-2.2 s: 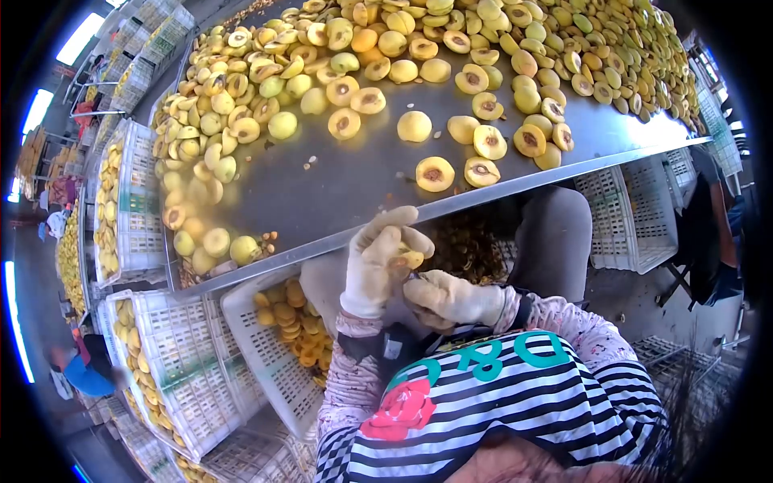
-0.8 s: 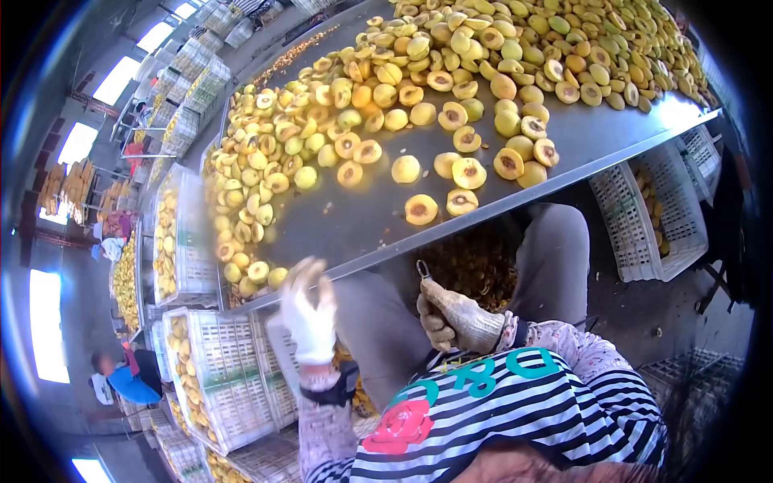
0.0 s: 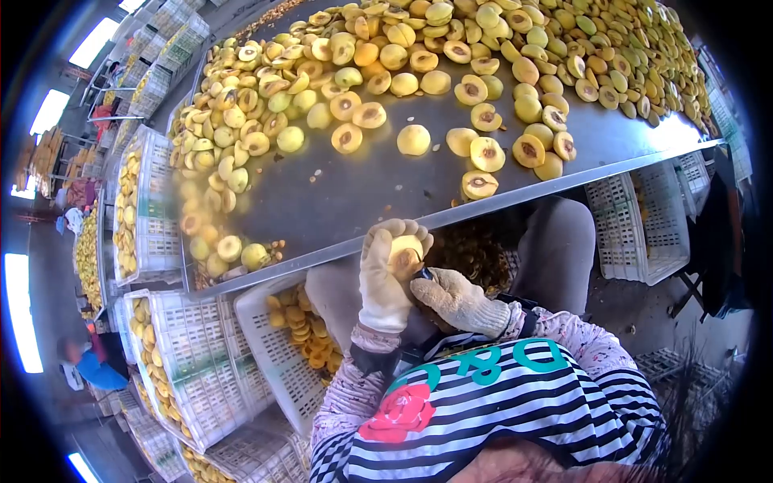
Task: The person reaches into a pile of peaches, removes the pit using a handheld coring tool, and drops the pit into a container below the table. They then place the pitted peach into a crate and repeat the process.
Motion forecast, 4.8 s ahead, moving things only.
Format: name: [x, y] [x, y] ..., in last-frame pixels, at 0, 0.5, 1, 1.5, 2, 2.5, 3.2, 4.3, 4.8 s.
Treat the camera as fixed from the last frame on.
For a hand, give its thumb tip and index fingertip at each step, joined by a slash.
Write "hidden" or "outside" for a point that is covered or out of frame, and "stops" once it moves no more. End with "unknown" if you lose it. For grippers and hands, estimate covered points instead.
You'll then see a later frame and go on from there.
metal loop coring tool: [422, 269] [414, 278] [436, 269] [476, 236] [512, 234] [429, 272] [425, 277] [427, 261] [478, 241]
yellow peach half: [406, 252] [405, 259] [428, 248] hidden hidden hidden hidden hidden hidden
yellow peach half: [479, 185] [479, 185] [479, 185] [479, 185] [480, 197] [424, 254] [420, 256] [363, 276] hidden
left hand: [383, 234]/[397, 230] [391, 235]/[407, 215] [417, 217]/[438, 208] [384, 257]/[382, 245] [489, 187]/[485, 173] [405, 223]/[431, 229] [402, 230]/[415, 209] [334, 242]/[347, 223] [397, 153]/[395, 138]
right hand: [413, 285]/[412, 296] [401, 291]/[410, 309] [453, 260]/[463, 296] [478, 246]/[471, 284] [506, 254]/[503, 283] [416, 285]/[419, 289] [414, 291]/[415, 305] [443, 271]/[453, 305] [481, 263]/[481, 282]

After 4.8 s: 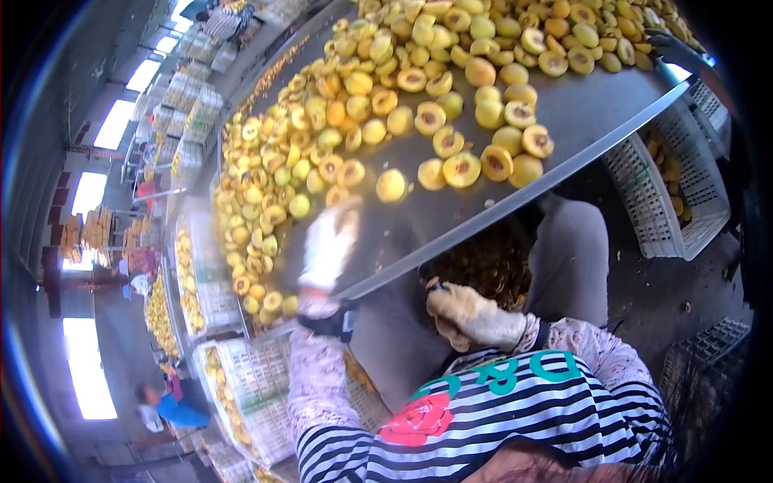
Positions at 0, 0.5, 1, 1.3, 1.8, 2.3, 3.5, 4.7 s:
metal loop coring tool: [430, 280] [426, 286] [397, 302] [385, 303] [404, 311] [405, 322] [401, 326] [405, 303]
yellow peach half: [390, 185] [405, 269] [386, 289] [378, 301] [385, 307] [389, 310] [399, 307] hidden
left hand: [354, 217]/[354, 201] [387, 279]/[400, 238] [358, 291]/[372, 275] [351, 302]/[370, 285] [349, 293]/[372, 290] [371, 296]/[386, 302] [372, 290]/[388, 270] [335, 328]/[337, 317]
right hand: [432, 301]/[440, 316] [424, 300]/[427, 315] [390, 315]/[400, 332] [370, 316]/[376, 303] [393, 328]/[410, 319] [392, 340]/[403, 330] [391, 337]/[408, 355] [418, 304]/[421, 339]

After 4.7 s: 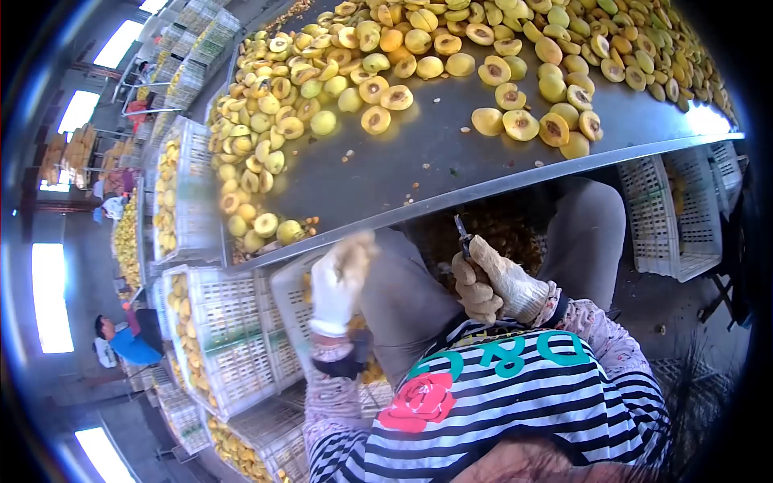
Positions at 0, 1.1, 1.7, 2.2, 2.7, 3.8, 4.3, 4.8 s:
metal loop coring tool: [463, 234] [461, 238] [425, 256] [458, 254] [494, 220] [472, 237] [435, 261] [448, 283]
yellow peach half: [487, 121] [446, 219] [424, 234] [426, 237] [324, 274] hidden hidden hidden
yellow peach half: [521, 126] [521, 126] [521, 126] [521, 126] [521, 126] [465, 218] [431, 242] [414, 241]
left hand: [364, 254]/[366, 242] [421, 202]/[450, 197] [398, 210]/[428, 217] [395, 203]/[441, 213] [328, 278]/[319, 256] [444, 194]/[458, 190] [412, 226]/[432, 221] [396, 204]/[422, 208]
right hand: [478, 238]/[473, 279] [450, 251]/[450, 260] [426, 262]/[429, 298] [478, 245]/[476, 287] [504, 221]/[498, 264] [460, 249]/[458, 261] [429, 276]/[439, 301] [453, 297]/[473, 313]

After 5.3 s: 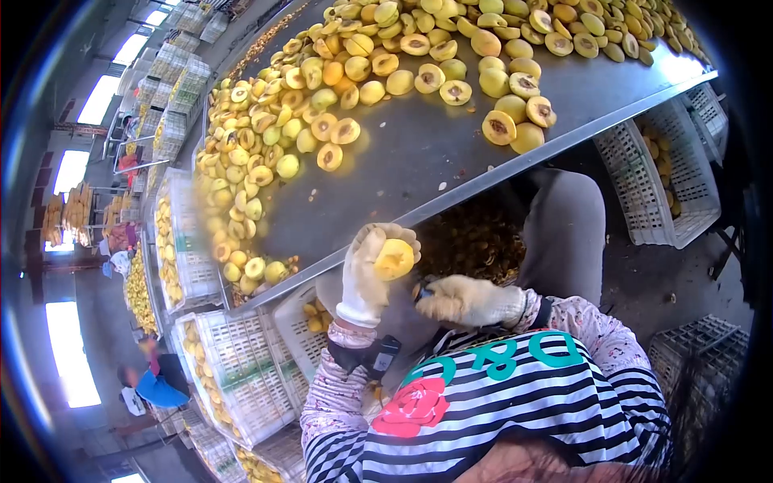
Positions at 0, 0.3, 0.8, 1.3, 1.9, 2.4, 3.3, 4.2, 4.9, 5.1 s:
metal loop coring tool: [422, 291] [433, 245] [439, 226] [425, 222] [399, 282] [411, 270] [398, 283] [527, 197] [444, 238] [425, 260]
yellow peach half: [394, 258] [321, 326] hidden hidden hidden hidden hidden hidden hidden hidden
yellow peach half: [330, 157] [330, 157] [345, 162] [402, 270] [372, 270] [387, 257] [383, 263] hidden hidden hidden
yellow peach half: [499, 127] [499, 127] [499, 127] [499, 127] [499, 127] [499, 127] [499, 127] [507, 126] [434, 222] [410, 246]
left hand: [377, 230]/[397, 234] [302, 280]/[315, 279] [347, 161]/[339, 150] [395, 271]/[388, 254] [347, 254]/[365, 250] [357, 236]/[383, 234] [364, 240]/[385, 226] [504, 127]/[502, 106] [400, 200]/[439, 194] [380, 223]/[419, 227]
right hand: [418, 309]/[423, 312] [434, 264]/[447, 286] [438, 251]/[446, 267] [423, 241]/[425, 264] [387, 294]/[401, 310] [399, 285]/[406, 293] [401, 274]/[406, 309] [522, 210]/[509, 239] [434, 252]/[437, 261] [413, 273]/[422, 271]

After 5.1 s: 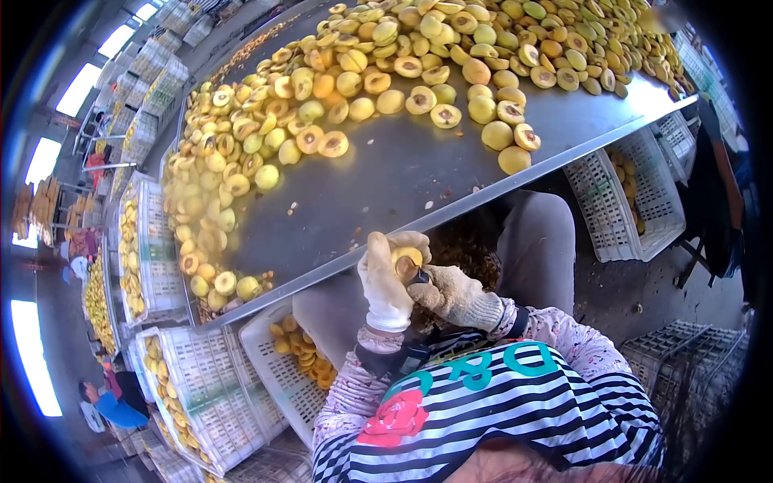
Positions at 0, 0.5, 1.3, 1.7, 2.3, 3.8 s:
metal loop coring tool: [418, 275] [408, 287] [400, 294] [383, 298] [374, 299] [411, 272]
yellow peach half: [406, 260] [390, 269] [397, 274] [383, 286] [356, 284] hidden
yellow peach half: [333, 145] [333, 145] [333, 145] [333, 145] [333, 145] [393, 258]
left hand: [380, 235]/[418, 241] [368, 241]/[389, 221] [388, 243]/[412, 238] [381, 267]/[408, 267] [322, 265]/[342, 247] [364, 242]/[383, 232]
right hand: [409, 287]/[412, 286] [399, 302]/[410, 315] [397, 297]/[413, 325] [375, 304]/[398, 333] [368, 310]/[380, 322] [401, 287]/[402, 300]

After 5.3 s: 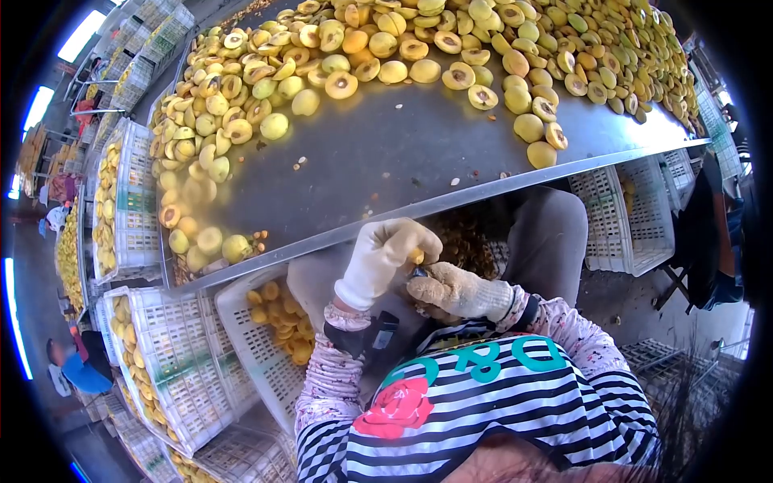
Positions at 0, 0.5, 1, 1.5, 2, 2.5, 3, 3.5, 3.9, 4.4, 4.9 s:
metal loop coring tool: [418, 272] [422, 290] [419, 289] [411, 277] [438, 243] [429, 233] [426, 262] [454, 273] [481, 228] [461, 244] [434, 249]
yellow peach half: [415, 255] [390, 235] [415, 263] [339, 274] hidden hidden hidden hidden hidden hidden hidden
greenish-yellow peach half: [274, 127] [274, 127] [274, 127] [274, 127] [278, 121] [380, 206] [424, 237] [460, 247] [420, 251] [435, 240] [414, 233]
left hand: [418, 231]/[430, 250] [358, 203]/[386, 207] [394, 218]/[425, 242] [338, 248]/[354, 251] [282, 126]/[273, 104] [356, 182]/[380, 171] [401, 218]/[422, 209] [450, 248]/[474, 227] [391, 218]/[428, 215] [420, 223]/[443, 223] [385, 213]/[410, 201]
right hand: [408, 285]/[420, 305] [441, 273]/[446, 313] [415, 303]/[438, 327] [421, 295]/[444, 318] [442, 267]/[453, 284] [432, 253]/[441, 275] [411, 278]/[405, 284] [447, 295]/[420, 295] [462, 256]/[467, 235] [445, 269]/[441, 245] [430, 266]/[418, 271]

